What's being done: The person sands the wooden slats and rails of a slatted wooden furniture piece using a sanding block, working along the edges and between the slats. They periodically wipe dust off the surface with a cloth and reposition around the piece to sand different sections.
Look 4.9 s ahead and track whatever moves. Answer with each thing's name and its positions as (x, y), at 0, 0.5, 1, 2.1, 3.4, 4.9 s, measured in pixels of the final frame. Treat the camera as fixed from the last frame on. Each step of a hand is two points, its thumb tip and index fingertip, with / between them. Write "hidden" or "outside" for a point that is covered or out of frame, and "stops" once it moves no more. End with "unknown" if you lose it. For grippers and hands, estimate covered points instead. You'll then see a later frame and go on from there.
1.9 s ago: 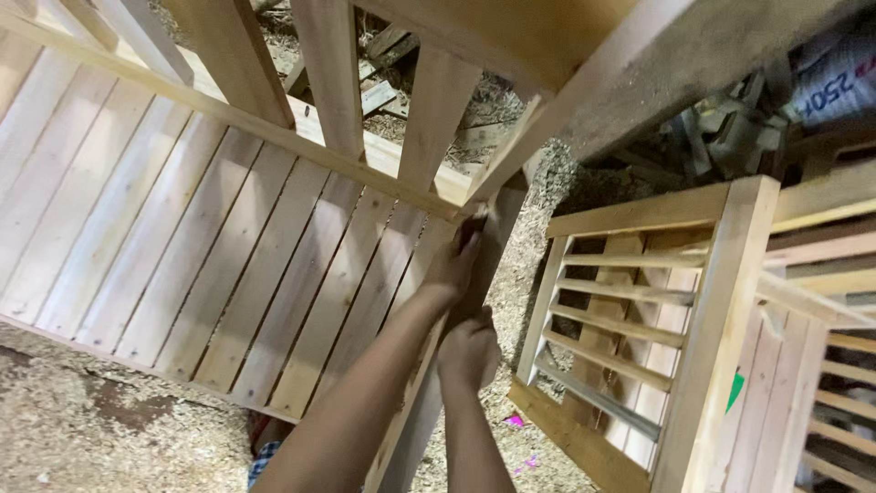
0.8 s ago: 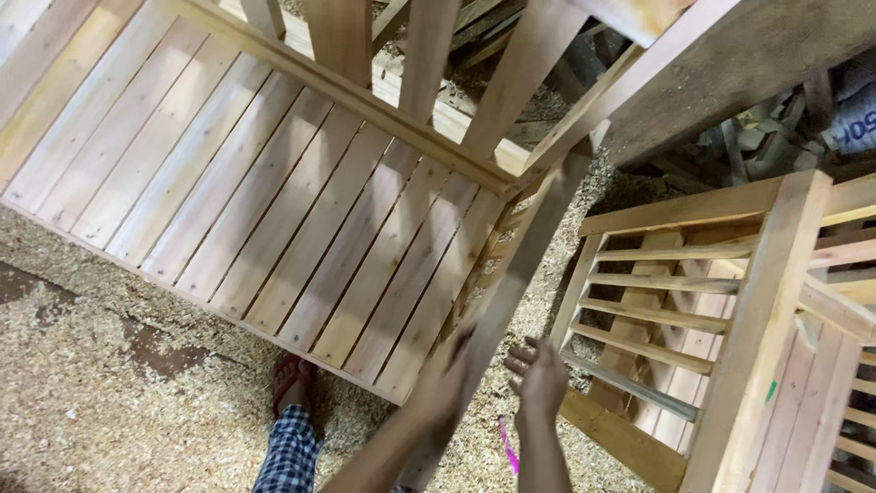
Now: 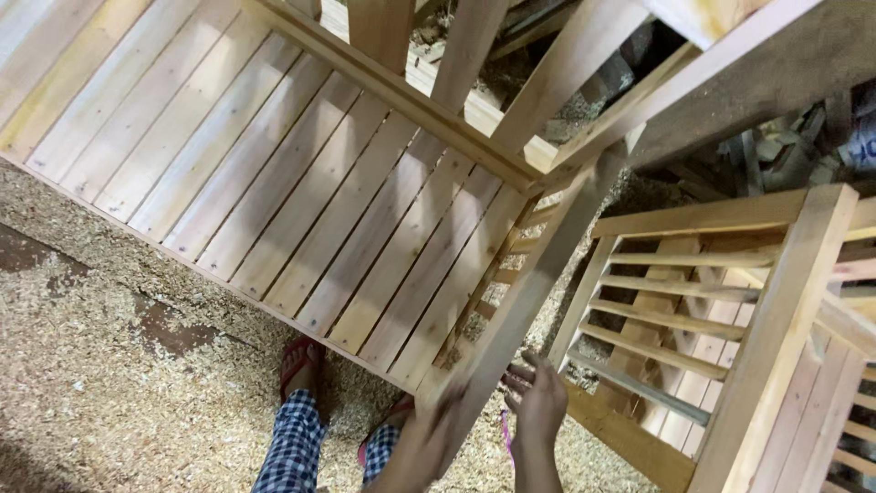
maroon sandpaper sheet with white backing: (449, 393) (468, 359) (473, 350) (559, 241) (607, 384) hidden
left hand: (458, 391)/(467, 372) (474, 366)/(486, 347) (474, 361)/(487, 346) (559, 291)/(574, 271) (529, 325)/(529, 266) outside
right hand: (544, 366)/(523, 359) (550, 366)/(527, 360) (559, 374)/(536, 368) (585, 437)/(566, 427) outside/(723, 402) outside

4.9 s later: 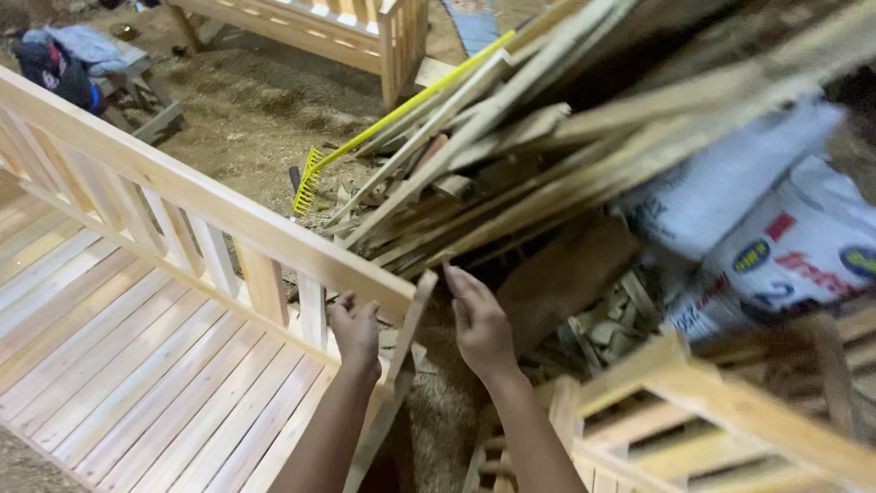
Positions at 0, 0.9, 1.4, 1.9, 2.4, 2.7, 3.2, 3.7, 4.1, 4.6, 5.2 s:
left hand: (375, 303)/(357, 293) (374, 264)/(366, 238) (368, 266)/(363, 241) (363, 266)/(360, 244) (364, 250)/(362, 242) (365, 262)/(361, 246) (366, 264)/(363, 250) (368, 267)/(365, 252) (370, 269)/(366, 254) (368, 265)/(369, 253) (375, 265)/(370, 252)
right hand: (457, 303)/(453, 274) (442, 297)/(419, 286) (434, 297)/(412, 289) (424, 303)/(408, 288) (429, 300)/(406, 291) (462, 291)/(444, 283) (440, 288)/(430, 286) (437, 286)/(420, 272) (436, 295)/(423, 276) (437, 304)/(423, 282) (430, 310)/(420, 279)

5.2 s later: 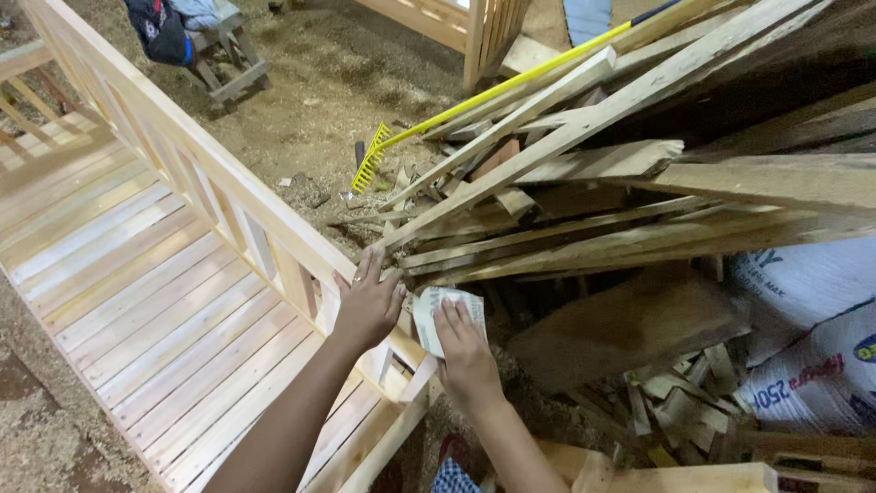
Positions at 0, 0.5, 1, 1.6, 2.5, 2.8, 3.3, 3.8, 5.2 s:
maroon sandpaper sheet with white backing: (449, 320) (462, 359) (446, 319) (471, 321) (457, 323) (458, 324) (453, 340) (449, 351) (330, 332)
left hand: (401, 290)/(400, 272) (396, 287)/(391, 259) (393, 286)/(387, 262) (394, 286)/(388, 260) (394, 286)/(390, 259) (394, 286)/(391, 258) (396, 282)/(395, 256) (394, 262)/(400, 247) (277, 312)/(293, 290)
right hand: (450, 360)/(445, 321) (463, 379)/(454, 341) (455, 327)/(444, 332) (475, 318)/(462, 332) (473, 322)/(461, 340) (456, 353)/(447, 321) (451, 363)/(432, 331) (434, 372)/(417, 351) (360, 351)/(347, 335)

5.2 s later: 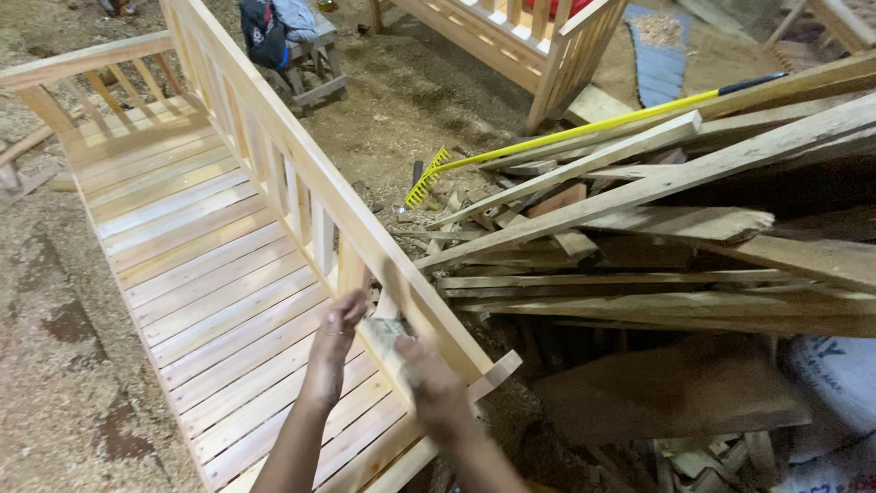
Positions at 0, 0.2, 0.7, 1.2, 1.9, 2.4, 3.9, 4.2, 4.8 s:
maroon sandpaper sheet with white backing: (387, 345) (426, 323) (446, 303) (430, 332) (443, 342) (442, 344) (393, 341) (348, 298) (351, 295)
left hand: (344, 317)/(359, 297) (400, 340)/(406, 329) (453, 335)/(464, 301) (442, 331)/(419, 322) (445, 339)/(437, 332) (439, 328)/(420, 318) (396, 330)/(387, 321) (358, 294)/(356, 293) (354, 291)/(359, 293)
right hand: (414, 370)/(402, 351) (457, 313)/(451, 306) (555, 330)/(538, 324) (474, 313)/(476, 310) (488, 307)/(484, 318) (488, 319)/(489, 324) (311, 246)/(295, 206) (308, 271)/(290, 271) (305, 254)/(282, 259)

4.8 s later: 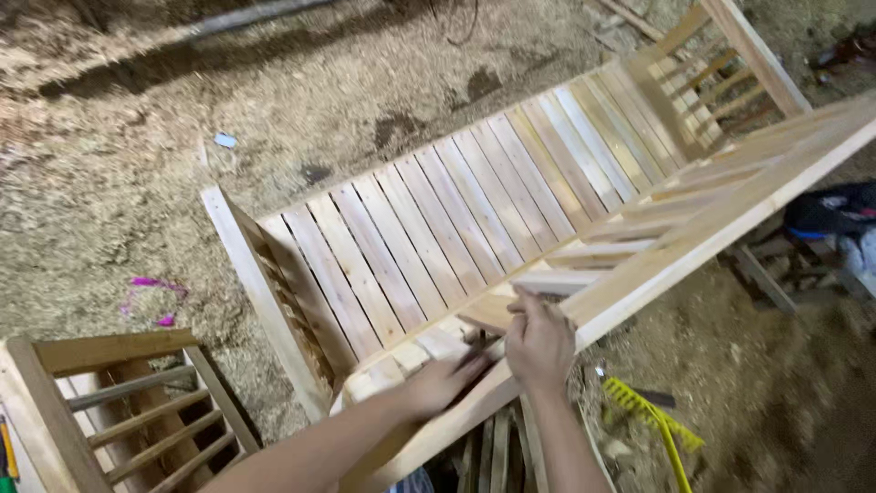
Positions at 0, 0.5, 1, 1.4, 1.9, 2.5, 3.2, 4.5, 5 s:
maroon sandpaper sheet with white backing: (472, 360) (440, 392) (396, 417) (418, 394) (441, 379) (426, 394) (376, 426) (410, 385) (474, 367)
left hand: (474, 367)/(476, 368) (444, 391)/(452, 395) (403, 413)/(415, 412) (420, 394)/(430, 389) (439, 387)/(449, 386) (426, 394)/(444, 392) (376, 425)/(396, 418) (401, 397)/(398, 403) (462, 386)/(479, 371)

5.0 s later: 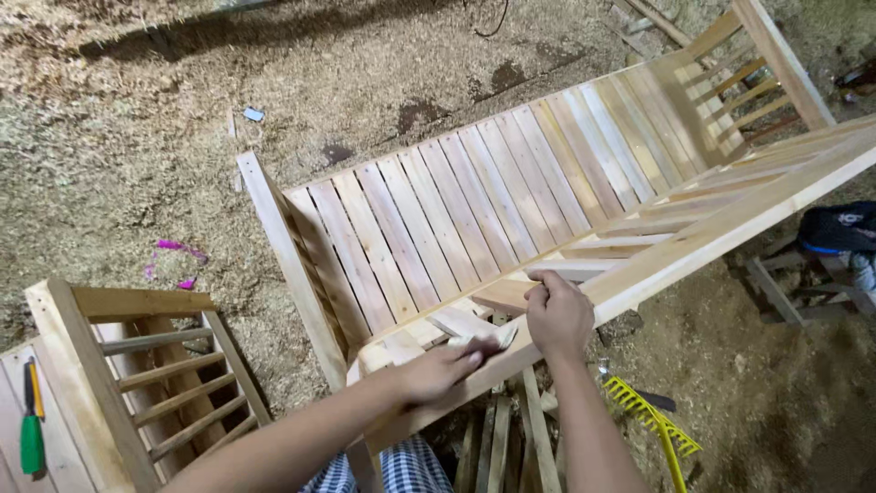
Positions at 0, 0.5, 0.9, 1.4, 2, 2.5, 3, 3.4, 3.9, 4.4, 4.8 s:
maroon sandpaper sheet with white backing: (489, 344) (495, 333) (437, 377) (474, 314) (439, 279) (396, 362) (419, 374) (397, 348) (395, 350) (392, 351) (417, 371)
left hand: (477, 359)/(492, 349) (498, 340)/(506, 340) (434, 381)/(455, 379) (489, 314)/(480, 326) (400, 258)/(408, 254) (352, 327)/(337, 324) (366, 348)/(333, 324) (358, 336)/(339, 301) (370, 343)/(371, 324) (367, 344)/(365, 322) (370, 342)/(365, 313)
right hand: (540, 285)/(532, 274) (546, 289)/(537, 276) (549, 290)/(541, 279) (532, 291)/(527, 279) (443, 264)/(431, 260) (404, 364)/(406, 366) (428, 363)/(425, 367) (405, 358)/(403, 353) (401, 360)/(399, 355) (400, 361)/(403, 351) (434, 375)/(431, 375)

